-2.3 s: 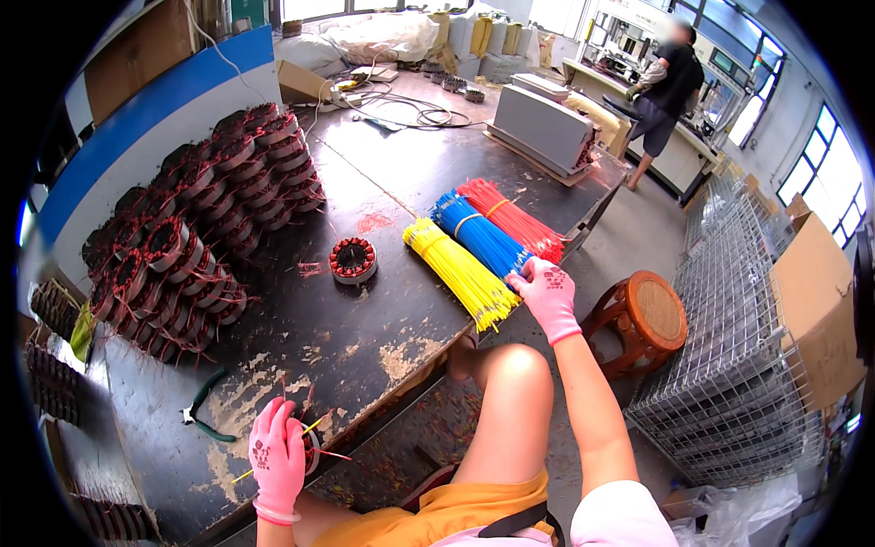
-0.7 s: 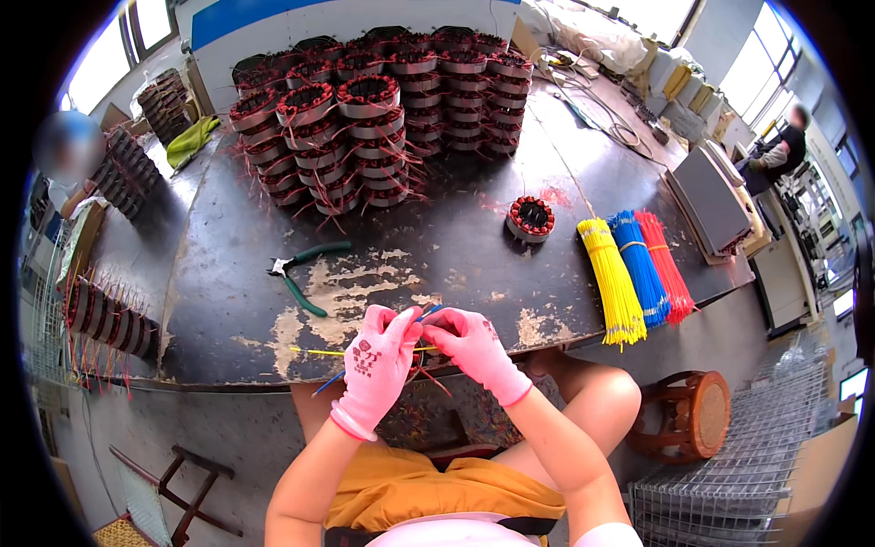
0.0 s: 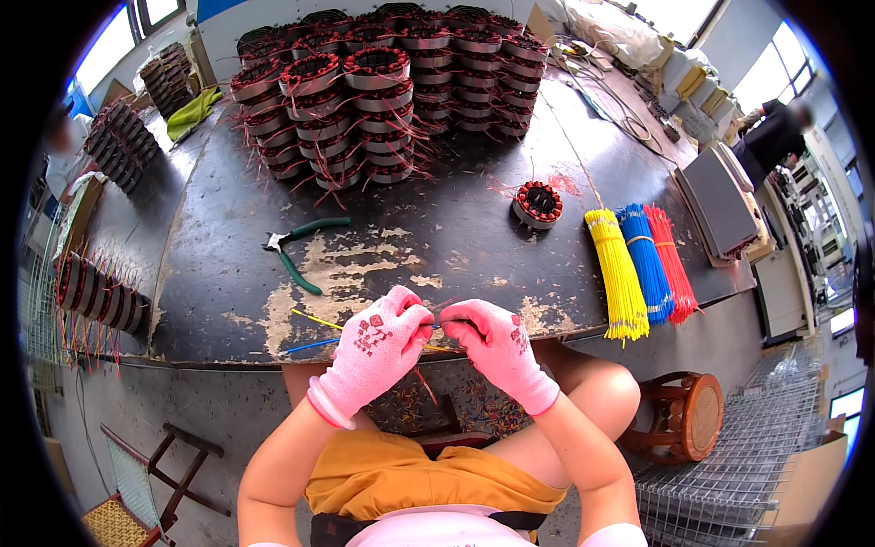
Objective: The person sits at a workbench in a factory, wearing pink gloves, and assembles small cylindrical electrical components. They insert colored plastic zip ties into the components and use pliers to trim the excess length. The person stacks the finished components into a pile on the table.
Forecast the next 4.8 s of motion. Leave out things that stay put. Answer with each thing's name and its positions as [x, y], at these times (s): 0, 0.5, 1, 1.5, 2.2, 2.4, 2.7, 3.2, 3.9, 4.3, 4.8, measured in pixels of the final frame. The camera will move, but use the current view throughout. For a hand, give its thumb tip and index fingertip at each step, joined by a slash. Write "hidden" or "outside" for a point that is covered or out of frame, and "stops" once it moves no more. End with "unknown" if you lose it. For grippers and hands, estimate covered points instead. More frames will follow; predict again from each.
left hand: [425, 330]/[425, 320] [438, 338]/[436, 326] [438, 342]/[438, 330] [437, 344]/[440, 330] [437, 345]/[439, 334] [436, 345]/[438, 332] [439, 345]/[439, 334] [436, 347]/[439, 336] stops
right hand: [450, 329]/[447, 317] [450, 317]/[449, 315] [456, 342]/[450, 324] [458, 343]/[455, 324] [457, 342]/[453, 352] [464, 349]/[457, 327] [453, 331]/[454, 346] [461, 336]/[457, 347] [453, 333]/[448, 345] [454, 346]/[457, 322] [464, 338]/[466, 328]

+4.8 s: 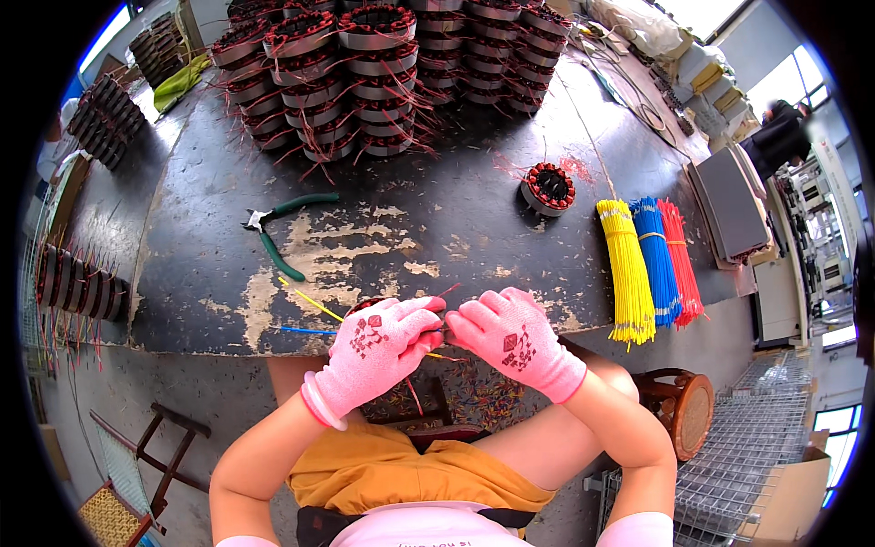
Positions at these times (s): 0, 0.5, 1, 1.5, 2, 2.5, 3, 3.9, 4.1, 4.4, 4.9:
ring-shaped motor stator with red windings and a yellow lead: [373, 308] [373, 308] [395, 345] [380, 342] [380, 329] [392, 332] [395, 339] [400, 353] [400, 353] [400, 353] hidden
blue lead wire: [327, 332] [329, 333] [416, 333] [406, 327] [396, 330] [406, 332] [382, 320] [336, 294] stops
red lead wire: hidden hidden hidden hidden [670, 263] [705, 297] [363, 315] [318, 344] [316, 343] [313, 341] [327, 344]
left hand: [426, 339]/[433, 327] [431, 345]/[436, 332] [397, 330]/[408, 307] [389, 316]/[397, 293] [381, 316]/[388, 293] [394, 318]/[398, 293] [498, 374]/[537, 358] [410, 307]/[413, 294] [417, 312]/[418, 302] [419, 316]/[422, 302] [433, 324]/[431, 312]
right hand: [461, 333]/[464, 323] [480, 313]/[469, 335] [433, 329]/[449, 344] [641, 298]/[634, 297] [690, 299]/[691, 307] [720, 337]/[718, 343] [531, 395]/[566, 386] [442, 318]/[439, 303] [455, 322]/[453, 310] [448, 311]/[443, 299] [444, 303]/[441, 299]

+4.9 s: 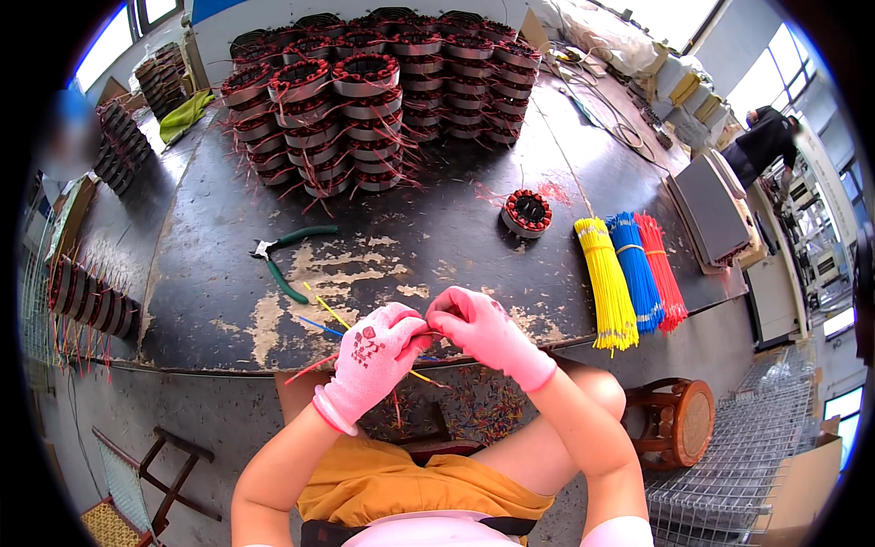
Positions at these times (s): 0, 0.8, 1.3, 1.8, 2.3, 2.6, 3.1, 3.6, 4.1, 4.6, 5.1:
red lead wire: [328, 360] [327, 346] [329, 344] [330, 344] [330, 343] [330, 343] [332, 341] [332, 342] [330, 343] stops
right hand: [433, 320]/[431, 317] [443, 337]/[441, 352] [453, 343]/[439, 322] [456, 339]/[447, 323] [454, 338]/[453, 331] [452, 327]/[453, 315] [440, 324]/[445, 330] [443, 335]/[438, 345] [437, 325]/[435, 339] [447, 334]/[438, 349] [474, 312]/[472, 334]

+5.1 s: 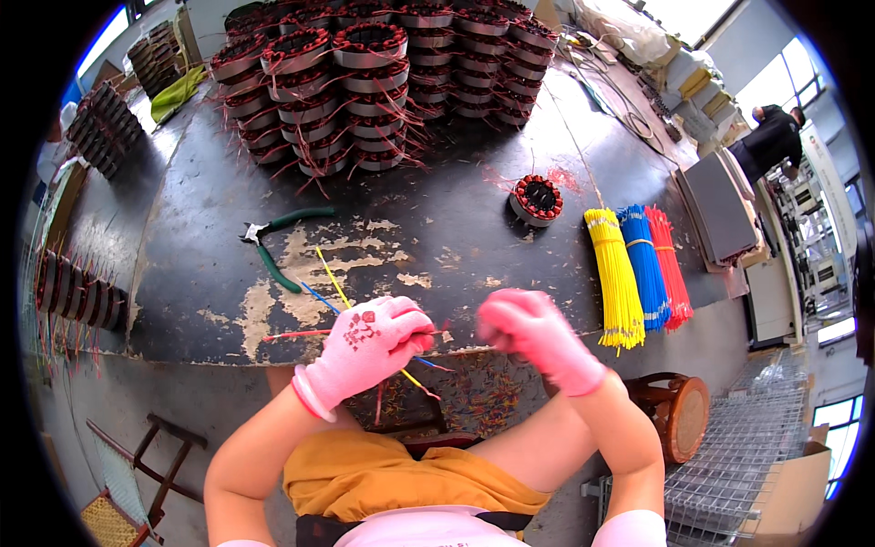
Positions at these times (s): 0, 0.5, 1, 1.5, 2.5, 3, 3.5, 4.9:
ring-shaped motor stator with red windings and a yellow lead: hidden hidden hidden hidden [378, 335] [382, 329] [391, 330] [363, 297]
blue lead wire: [330, 305] [330, 305] [330, 305] [330, 305] [388, 338] [390, 334] [395, 336] [375, 297]
red lead wire: [321, 332] [322, 329] [320, 328] [321, 328] [403, 317] [412, 307] [418, 307] [383, 281]
green-handled cutting pliers: [273, 239] [273, 239] [273, 239] [273, 239] [273, 239] [273, 239] [273, 239] [484, 327]
left hand: [427, 341]/[424, 333] [425, 338]/[425, 328] [425, 337]/[425, 329] [427, 336]/[422, 331] [376, 378]/[398, 307] [390, 371]/[403, 300] [395, 367]/[403, 299] [369, 341]/[379, 269]
right hand: [485, 306]/[480, 328] [442, 335]/[442, 313] [443, 338]/[443, 329] [448, 336]/[454, 331] [482, 311]/[469, 309] unknown

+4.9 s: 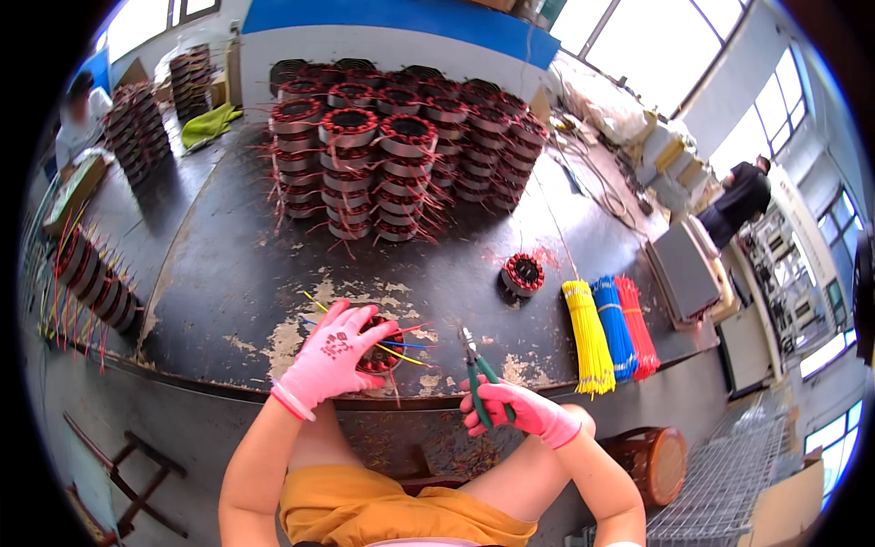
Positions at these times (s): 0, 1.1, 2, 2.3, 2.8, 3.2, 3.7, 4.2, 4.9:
ring-shaped motor stator with red windings and a yellow lead: [376, 346] [372, 345] [370, 346] [369, 346] [369, 346] [364, 343] [365, 343] [365, 341] [356, 335]
blue lead wire: [392, 343] [387, 344] [382, 338] [381, 338] [381, 338] [374, 325] [377, 325] [375, 327] [355, 311]
red lead wire: [394, 334] [393, 331] [381, 326] [380, 327] [381, 326] [358, 333] [360, 333] [359, 332] [346, 321]
green-handled cutting pliers: [479, 372] [452, 368] [450, 365] [449, 365] [456, 362] [447, 366] [446, 355] [447, 356] [446, 375]
left hand: [378, 384]/[392, 323] [369, 380]/[391, 323] [369, 381]/[378, 317] [370, 381]/[378, 317] [370, 380]/[376, 316] [372, 375]/[358, 311] [374, 376]/[360, 312] [373, 376]/[361, 312] [378, 355]/[338, 317]
right hand: [481, 381]/[459, 386] [452, 363]/[439, 381] [450, 368]/[438, 382] [452, 368]/[438, 382] [454, 361]/[441, 375] [450, 367]/[438, 387] [445, 353]/[436, 371] [445, 359]/[443, 375] [450, 369]/[427, 393]

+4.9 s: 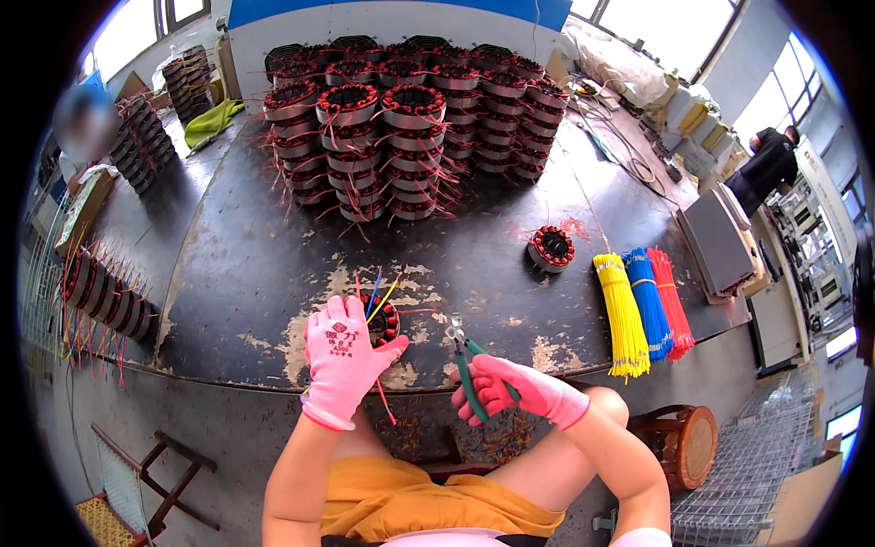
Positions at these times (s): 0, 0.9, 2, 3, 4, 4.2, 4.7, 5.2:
ring-shaped motor stator with red windings and a yellow lead: [375, 323] [377, 323] [241, 340] [72, 256] [72, 254] [70, 258] [63, 266] [78, 261]
blue lead wire: [373, 297] [375, 295] [243, 321] hidden hidden hidden hidden hidden
red lead wire: [364, 309] [362, 294] [232, 350] hidden hidden hidden hidden hidden
green-handled cutting pliers: [470, 362] [460, 342] [323, 260] stops
left hand: [399, 343]/[354, 304] [399, 344]/[356, 306] [263, 363]/[225, 323] [81, 261]/[64, 243] [83, 264]/[71, 233] [79, 267]/[69, 240] [72, 277]/[52, 251] [158, 330]/[140, 334]
right hand: [476, 355]/[452, 380] [461, 336]/[449, 357] [427, 321]/[418, 280] [442, 362]/[435, 322] stops

